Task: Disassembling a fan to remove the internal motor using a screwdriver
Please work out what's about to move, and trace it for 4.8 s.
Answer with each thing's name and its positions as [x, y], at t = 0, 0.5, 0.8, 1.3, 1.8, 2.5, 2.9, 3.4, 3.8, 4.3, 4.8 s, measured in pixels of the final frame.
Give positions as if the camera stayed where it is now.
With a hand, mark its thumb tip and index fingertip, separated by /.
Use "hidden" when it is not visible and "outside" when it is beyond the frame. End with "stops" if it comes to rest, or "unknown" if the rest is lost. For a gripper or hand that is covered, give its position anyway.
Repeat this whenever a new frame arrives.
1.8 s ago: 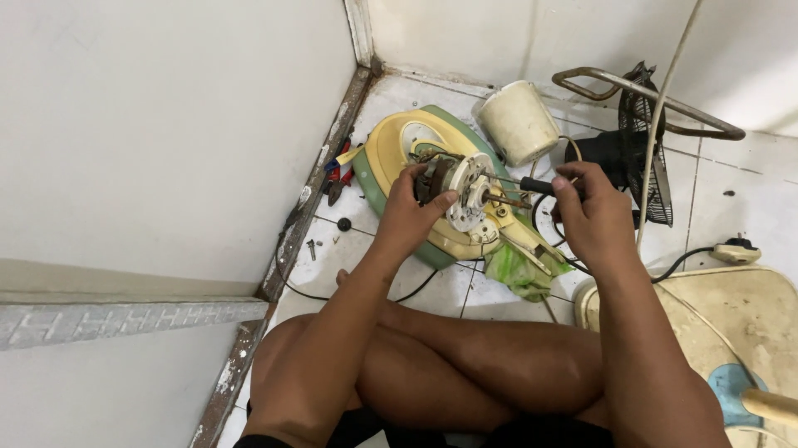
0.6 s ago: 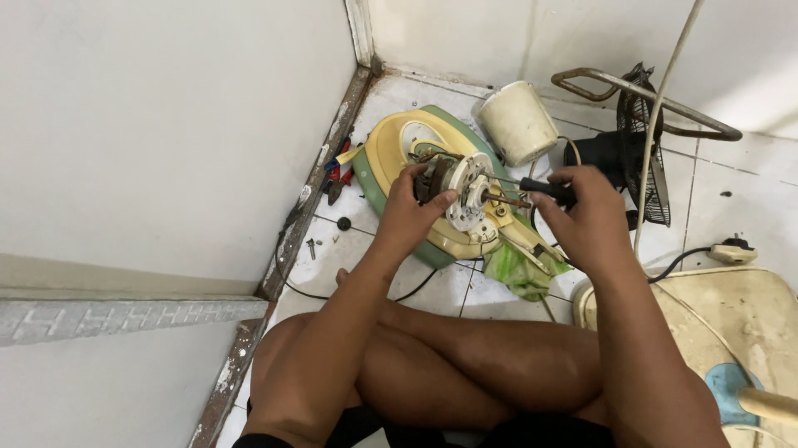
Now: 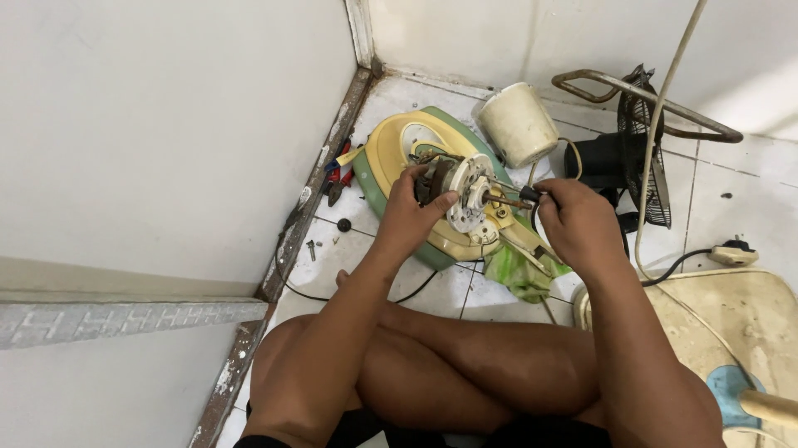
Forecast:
left hand: [457, 184]/[424, 166] [456, 184]/[423, 166] [456, 184]/[423, 166] [455, 185]/[422, 168] [456, 185]/[424, 168] [456, 188]/[425, 171] [457, 188]/[426, 172] [454, 188]/[423, 173] [457, 196]/[421, 176] [463, 218]/[428, 174] [461, 226]/[426, 174]
right hand: [544, 202]/[536, 189] [548, 193]/[569, 165] [545, 190]/[563, 172] [566, 177]/[561, 171] [566, 180]/[568, 164] [553, 183]/[559, 170] [562, 177]/[557, 165] [554, 182]/[561, 163] [546, 183]/[553, 168] [555, 173]/[558, 171] [539, 201]/[541, 194]

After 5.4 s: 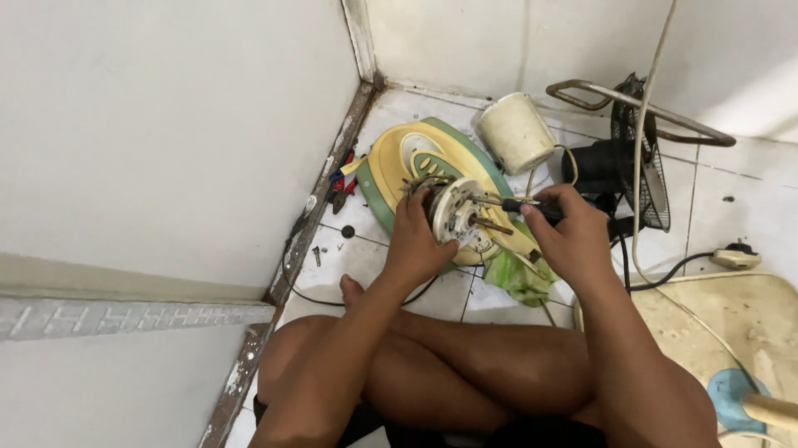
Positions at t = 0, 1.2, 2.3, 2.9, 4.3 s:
right hand: [528, 209]/[538, 199] [527, 223]/[535, 207] [545, 227]/[536, 208] [488, 247]/[504, 212] [533, 218]/[526, 190]

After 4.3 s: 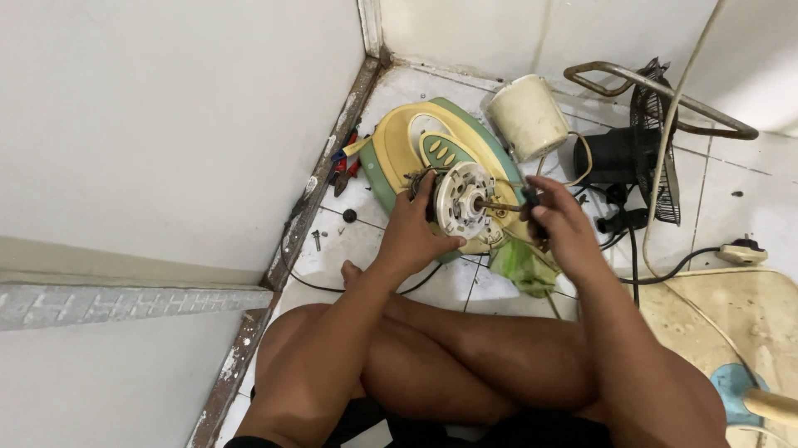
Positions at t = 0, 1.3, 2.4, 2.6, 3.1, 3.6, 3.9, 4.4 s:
black-handled screwdriver: [530, 198] [519, 209] [514, 195] stops
right hand: [540, 209]/[533, 179] [536, 215]/[523, 204] [528, 204]/[542, 172] [526, 205]/[540, 180] [536, 195]/[539, 183] [526, 206]/[540, 177] [532, 200]/[544, 183] [535, 202]/[542, 175]

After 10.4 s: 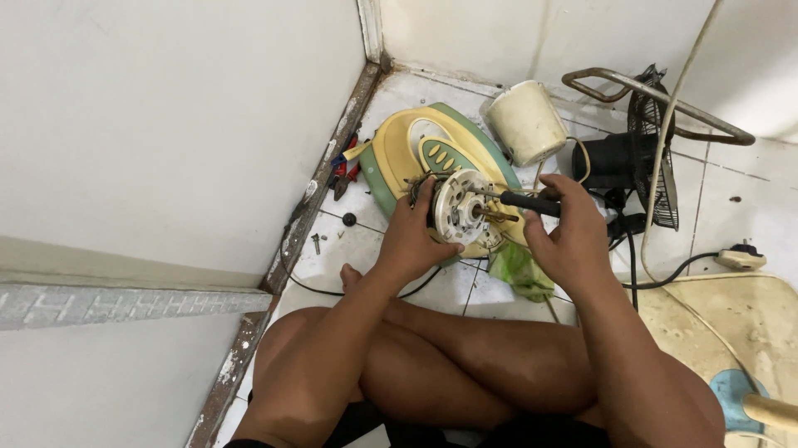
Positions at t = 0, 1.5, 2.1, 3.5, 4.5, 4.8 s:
black-handled screwdriver: [514, 199] [516, 214] [513, 197] [503, 186] [503, 180] [505, 174]
right hand: [527, 211]/[545, 177] [522, 225]/[520, 205] [514, 207]/[505, 192] [478, 182]/[498, 197] [499, 174]/[507, 192] [483, 182]/[490, 186]

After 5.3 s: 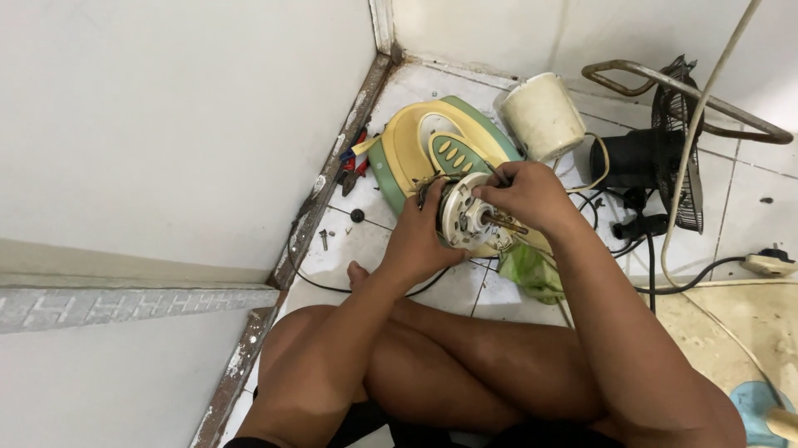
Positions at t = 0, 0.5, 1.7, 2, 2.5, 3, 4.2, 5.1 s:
black-handled screwdriver: [503, 178] [506, 174] [552, 201] [560, 222] [562, 223] [565, 223] [513, 233] [502, 245]
fan motor with white end plate: [468, 210] [465, 210] [470, 200] [460, 187] [461, 198] stops
left hand: [469, 250]/[441, 177] [471, 250]/[441, 176] [463, 243]/[440, 174] [445, 210]/[431, 176] [446, 213]/[430, 184] [449, 213]/[426, 190] [447, 209]/[456, 199] [466, 246]/[463, 238]
right hand: [481, 189]/[489, 193] [487, 190]/[496, 189] [553, 219]/[546, 196] [562, 241]/[556, 216] [563, 241]/[555, 214] [565, 239]/[558, 214] [512, 250]/[516, 224] [513, 258]/[505, 243]

